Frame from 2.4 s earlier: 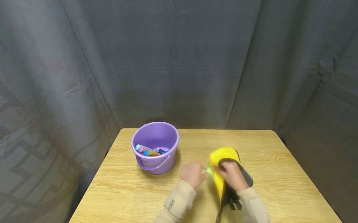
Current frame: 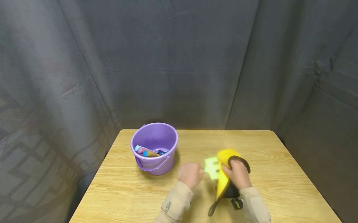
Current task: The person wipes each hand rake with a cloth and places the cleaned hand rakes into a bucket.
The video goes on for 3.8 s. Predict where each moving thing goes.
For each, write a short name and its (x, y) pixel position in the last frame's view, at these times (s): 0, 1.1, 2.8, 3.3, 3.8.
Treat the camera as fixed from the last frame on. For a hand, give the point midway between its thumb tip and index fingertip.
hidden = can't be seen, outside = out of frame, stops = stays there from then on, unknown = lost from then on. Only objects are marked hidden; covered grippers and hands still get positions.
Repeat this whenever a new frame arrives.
light green hand rake: (207, 170) (207, 169) (208, 163) (208, 165) (207, 166)
yellow and dark gray cloth: (228, 175) (227, 174) hidden hidden (212, 177)
right hand: (229, 169) (238, 164) unknown

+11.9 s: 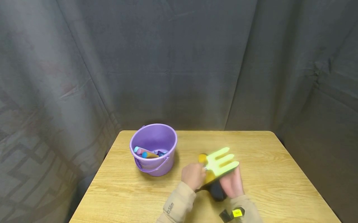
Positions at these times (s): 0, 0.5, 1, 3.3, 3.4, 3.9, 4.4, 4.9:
light green hand rake: (209, 167) (210, 167) (210, 168) (201, 165) (200, 165) (192, 163) (187, 160) (182, 155)
yellow and dark gray cloth: hidden hidden (212, 176) (227, 173) stops
left hand: (207, 171) (205, 175) (204, 176) (198, 173) (196, 174) (188, 171) (183, 169) (175, 164)

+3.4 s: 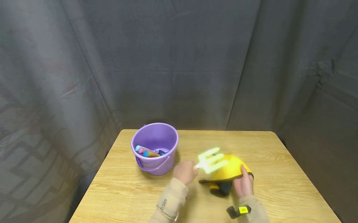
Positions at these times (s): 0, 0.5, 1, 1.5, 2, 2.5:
light green hand rake: (201, 165) (193, 162) (188, 159) (183, 154) (174, 149) (162, 145)
left hand: (197, 173) (189, 170) (184, 168) (176, 163) (169, 155) (157, 152)
right hand: (245, 163) (239, 173) (233, 177) (231, 190) (233, 193) (232, 194)

